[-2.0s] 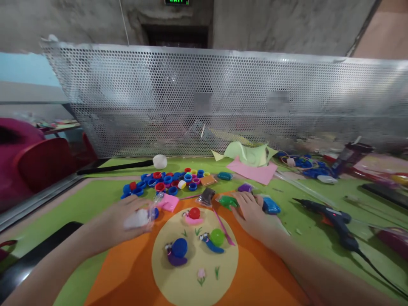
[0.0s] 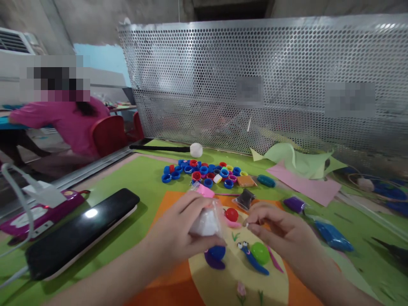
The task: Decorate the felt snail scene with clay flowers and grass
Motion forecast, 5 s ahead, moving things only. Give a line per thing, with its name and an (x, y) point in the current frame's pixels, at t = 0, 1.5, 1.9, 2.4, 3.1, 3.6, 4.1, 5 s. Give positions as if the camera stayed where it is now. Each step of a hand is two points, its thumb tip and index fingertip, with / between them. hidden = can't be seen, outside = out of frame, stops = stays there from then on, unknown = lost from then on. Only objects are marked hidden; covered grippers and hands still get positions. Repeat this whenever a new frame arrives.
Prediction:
bag of white clay: (207, 222) (191, 203) (198, 209) (205, 218) (206, 212) (208, 216) (208, 213) (200, 209)
left hand: (224, 244)/(215, 209) (198, 214)/(196, 197) (211, 229)/(205, 199) (217, 237)/(211, 207) (215, 227)/(210, 204) (218, 232)/(212, 205) (218, 230)/(210, 204) (210, 220)/(203, 203)
right hand: (247, 225)/(248, 231) (212, 228)/(213, 235) (220, 209)/(214, 211) (218, 218)/(218, 224) (230, 202)/(225, 205) (222, 214)/(219, 218) (224, 211)/(225, 215) (230, 204)/(231, 208)

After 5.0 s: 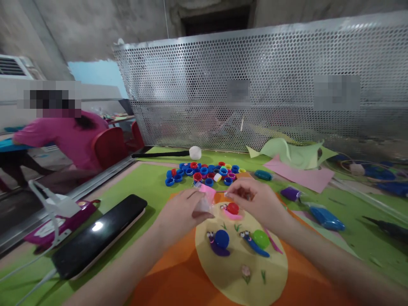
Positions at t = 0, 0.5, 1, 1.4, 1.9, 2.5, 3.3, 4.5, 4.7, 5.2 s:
bag of white clay: (203, 205) (191, 203) (191, 209) (191, 214) stops
left hand: (212, 214)/(206, 199) (197, 209)/(191, 207) unknown
right hand: (229, 197)/(229, 200) (232, 190)/(229, 197) (230, 188)/(223, 199) (225, 233)/(224, 248) (215, 230)/(213, 246) (218, 229)/(212, 227) (219, 219)/(228, 229) (245, 209)/(243, 217) (256, 209)/(263, 223) (249, 215)/(252, 218)

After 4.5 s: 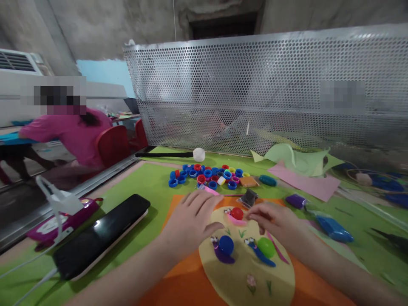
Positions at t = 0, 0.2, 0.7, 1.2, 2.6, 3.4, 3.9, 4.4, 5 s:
left hand: (227, 226)/(222, 200) (226, 225)/(221, 201) (224, 224)/(219, 201) (225, 227)/(221, 203) (222, 220)/(220, 203) (217, 222)/(220, 204) (219, 220)/(219, 210) (216, 217)/(219, 211) (213, 219)/(215, 211)
right hand: (251, 214)/(248, 223) (263, 215)/(269, 230) (255, 221)/(258, 224) (261, 213)/(265, 221) (260, 219)/(248, 219) (254, 226)/(251, 234) (254, 224)/(248, 230) (262, 227)/(251, 225) (263, 227)/(249, 220)

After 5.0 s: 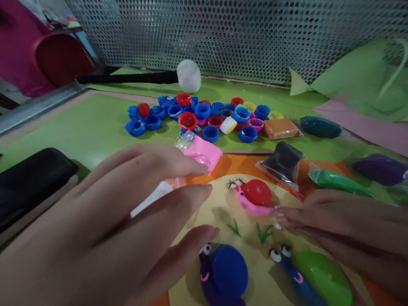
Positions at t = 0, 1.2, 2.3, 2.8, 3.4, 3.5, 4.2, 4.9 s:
bag of white clay: (156, 196) (156, 196) (153, 197) (169, 196) (199, 232) (201, 260) (145, 222) (145, 222)
bag of pink clay: (202, 152) (202, 152) (202, 152) (202, 152) (202, 152) (202, 152) (179, 162) (208, 156)
left hand: (195, 224)/(202, 200) (201, 236)/(214, 223) (162, 188)/(167, 161) (155, 224)/(165, 196) unknown
right hand: (321, 239)/(284, 218) (323, 237)/(288, 215) (332, 242)/(292, 231) (340, 248)/(312, 248) unknown

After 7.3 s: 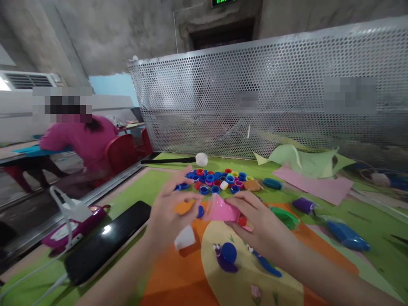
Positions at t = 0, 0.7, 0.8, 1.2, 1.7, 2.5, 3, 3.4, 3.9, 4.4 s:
bag of pink clay: (223, 210) (220, 213) (220, 214) (222, 215) (225, 218) (226, 218) (224, 221) (224, 223) (226, 209) (223, 217)
left hand: (196, 200)/(203, 201) (206, 207)/(214, 207) (206, 207)/(214, 207) (206, 212)/(214, 212) (204, 211)/(213, 211) (210, 213)/(217, 211) (208, 214)/(215, 219) (208, 215)/(212, 220) (199, 206)/(208, 203) (207, 213)/(212, 212)
right hand: (231, 218)/(223, 204) (228, 222)/(219, 207) (228, 224)/(218, 208) (231, 223)/(220, 211) (230, 225)/(222, 212) (233, 225)/(221, 212) (232, 229)/(221, 219) (232, 229)/(221, 219) (235, 219)/(225, 206) (233, 226)/(221, 212)

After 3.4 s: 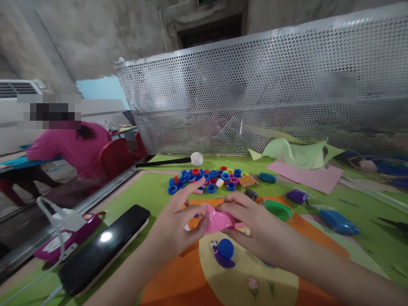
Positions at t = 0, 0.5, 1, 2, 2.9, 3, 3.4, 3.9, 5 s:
bag of pink clay: (218, 220) (219, 206) (218, 215) (216, 216) (216, 216) (216, 218) (215, 211) (201, 220) (201, 220)
tiny piece of pink clay: hidden hidden hidden hidden hidden (192, 199) (187, 196) (205, 211) (241, 201)
left hand: (202, 213)/(206, 218) (193, 205)/(201, 202) (201, 211)/(206, 211) (201, 212)/(204, 216) (197, 209)/(202, 212) (186, 199)/(192, 202) (186, 196)/(189, 194) (202, 213)/(209, 210) (211, 218)/(214, 202)
right hand: (226, 225)/(215, 216) (229, 215)/(219, 203) (228, 222)/(216, 209) (229, 224)/(216, 213) (227, 223)/(215, 212) (228, 223)/(216, 212) (219, 217)/(213, 204) (208, 219)/(207, 217) (248, 203)/(247, 211)

